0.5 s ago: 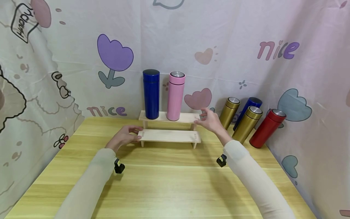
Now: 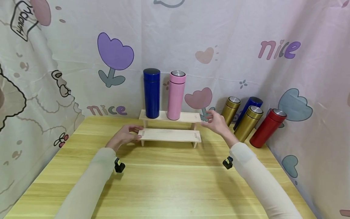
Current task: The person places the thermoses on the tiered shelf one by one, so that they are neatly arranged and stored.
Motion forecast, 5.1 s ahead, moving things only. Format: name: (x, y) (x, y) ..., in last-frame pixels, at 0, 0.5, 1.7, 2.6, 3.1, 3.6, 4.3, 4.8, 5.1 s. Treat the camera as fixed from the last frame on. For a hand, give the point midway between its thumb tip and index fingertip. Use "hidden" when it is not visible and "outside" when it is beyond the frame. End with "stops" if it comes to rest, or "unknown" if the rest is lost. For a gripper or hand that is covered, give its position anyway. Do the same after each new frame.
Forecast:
right hand: (201, 117) (207, 120) (222, 130) (233, 135) (239, 140) (243, 143) (246, 141) stops

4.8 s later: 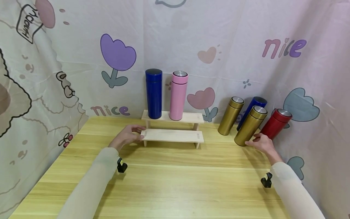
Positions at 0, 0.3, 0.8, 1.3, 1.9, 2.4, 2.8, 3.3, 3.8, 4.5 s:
right hand: (249, 141) (249, 142) (248, 141) (246, 141) (245, 139) (244, 139) stops

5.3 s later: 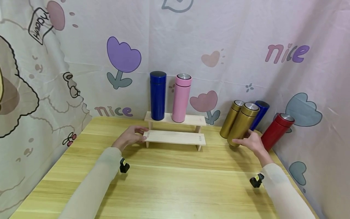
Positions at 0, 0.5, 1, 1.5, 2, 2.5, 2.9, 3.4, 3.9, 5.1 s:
gold thermos: (243, 125) (238, 120) (236, 114) (232, 110) (226, 105) (218, 102) (215, 100) (211, 100) (206, 100) (204, 99)
right hand: (235, 137) (231, 132) (227, 127) (223, 123) (217, 119) (210, 115) (207, 113) (204, 113) (201, 112) (198, 112)

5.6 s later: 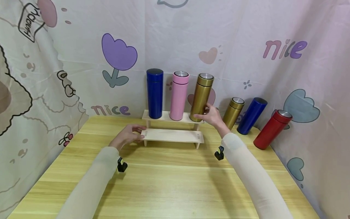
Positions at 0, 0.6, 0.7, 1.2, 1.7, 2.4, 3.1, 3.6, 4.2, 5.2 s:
right hand: (196, 110) (196, 110) (196, 110) (198, 112) (207, 119) (223, 129) (226, 132) (226, 133) (228, 131) (226, 127)

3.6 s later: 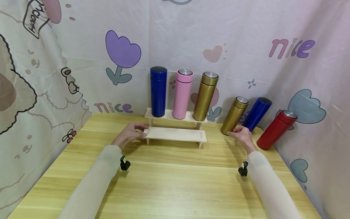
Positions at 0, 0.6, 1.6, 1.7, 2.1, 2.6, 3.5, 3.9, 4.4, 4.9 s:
gold thermos: (235, 116) (235, 116) (234, 116) (234, 116) (234, 116) (232, 116) (229, 115) (226, 116) (224, 116) (221, 116)
right hand: (229, 133) (231, 130) (229, 127) (229, 127) (229, 125) (227, 125) (225, 125) (222, 127) (218, 128) (215, 128)

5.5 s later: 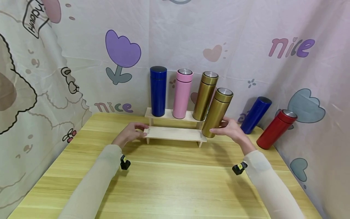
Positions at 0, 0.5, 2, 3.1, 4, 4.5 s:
gold thermos: (217, 113) (211, 114) (194, 116) (184, 116) (176, 115) (170, 115)
right hand: (210, 126) (204, 127) (189, 129) (180, 128) (171, 127) (167, 127)

